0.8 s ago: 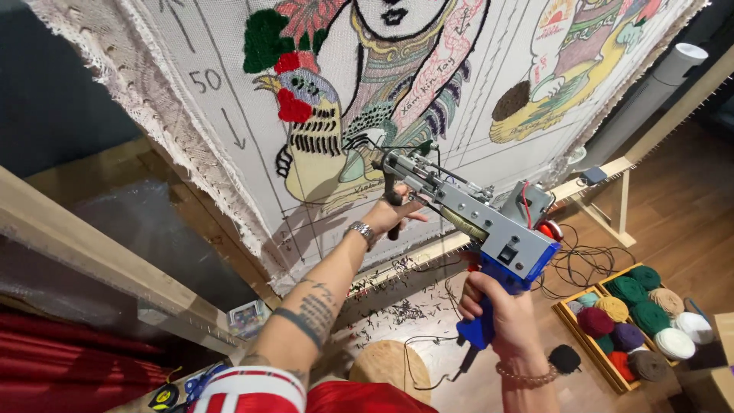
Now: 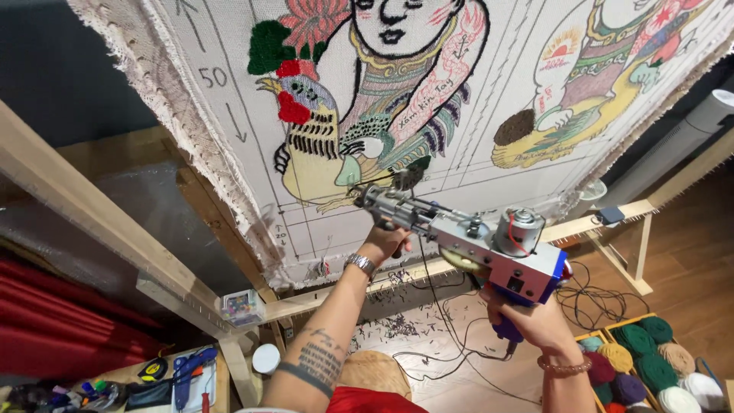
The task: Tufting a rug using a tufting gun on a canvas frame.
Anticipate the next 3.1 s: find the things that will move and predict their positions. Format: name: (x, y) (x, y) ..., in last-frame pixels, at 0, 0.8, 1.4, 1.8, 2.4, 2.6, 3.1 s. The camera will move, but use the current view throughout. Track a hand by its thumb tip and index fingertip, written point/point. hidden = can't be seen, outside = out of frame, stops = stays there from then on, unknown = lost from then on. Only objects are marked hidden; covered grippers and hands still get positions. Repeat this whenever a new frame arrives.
blue and silver tufting gun: (476, 244) (443, 244) (446, 240) (431, 242) (419, 229) (418, 226) (413, 221)
left hand: (409, 230)/(411, 235) (386, 244)/(382, 251) (391, 237)/(394, 240) (375, 239)/(381, 239) (357, 221)/(359, 226) (354, 217)/(355, 224) (349, 212)/(348, 220)
right hand: (484, 295)/(498, 308) (455, 282)/(471, 286) (453, 283)/(462, 293) (425, 286)/(435, 286) (403, 282)/(403, 272) (399, 277)/(400, 269) (393, 272)/(394, 263)

